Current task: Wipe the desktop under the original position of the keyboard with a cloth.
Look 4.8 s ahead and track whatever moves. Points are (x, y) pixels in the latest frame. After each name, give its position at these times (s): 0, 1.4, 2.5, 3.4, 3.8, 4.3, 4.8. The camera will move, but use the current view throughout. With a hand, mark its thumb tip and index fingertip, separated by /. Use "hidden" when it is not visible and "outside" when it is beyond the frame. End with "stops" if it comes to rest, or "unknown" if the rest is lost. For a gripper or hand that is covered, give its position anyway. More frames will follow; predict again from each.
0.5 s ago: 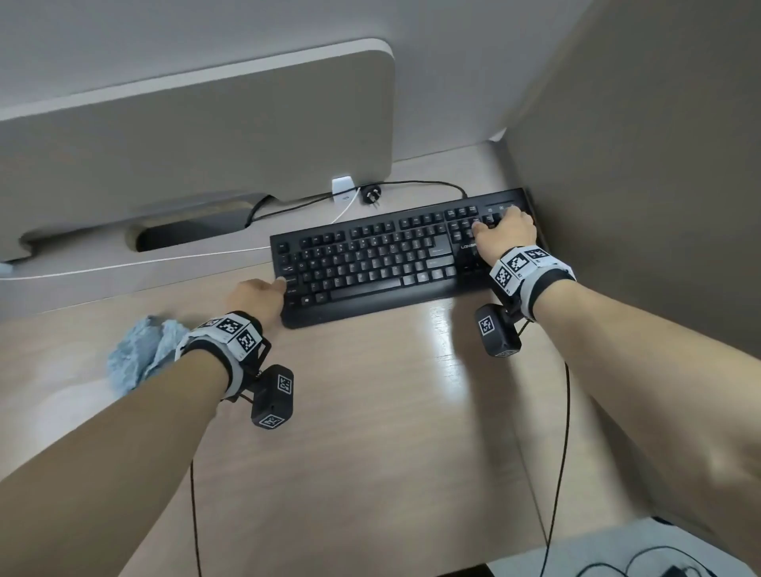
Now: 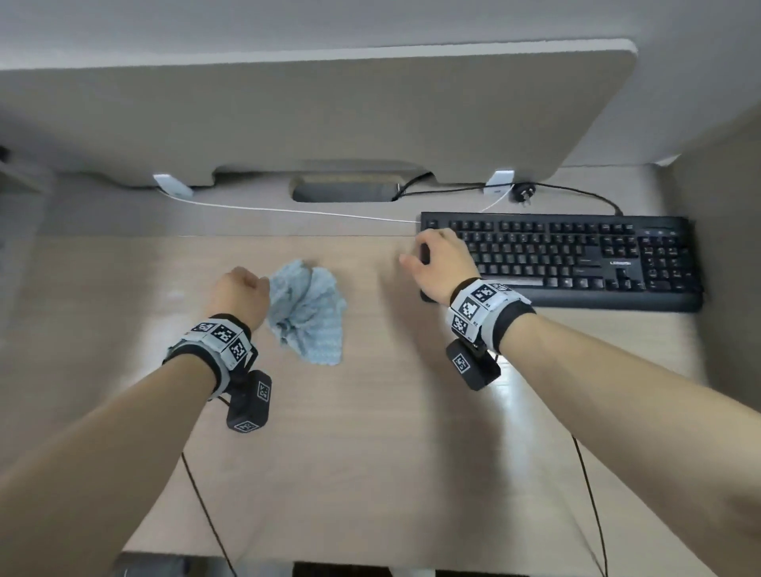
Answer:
black keyboard: (559, 261) (492, 254) stops
light blue cloth: (306, 310) (345, 239) (115, 283) (42, 253) (163, 242) (241, 255) (303, 220)
left hand: (262, 280)/(258, 291) (142, 309)/(141, 294) (15, 339)/(20, 320) (21, 351)/(22, 316) (12, 342)/(17, 318) (84, 303)/(90, 277) (107, 301)/(119, 274)
right hand: (403, 256)/(417, 243) (325, 262)/(335, 251) (134, 311)/(114, 285) (68, 293)/(39, 269) (170, 272)/(162, 249) (242, 286)/(236, 259) (296, 256)/(300, 222)

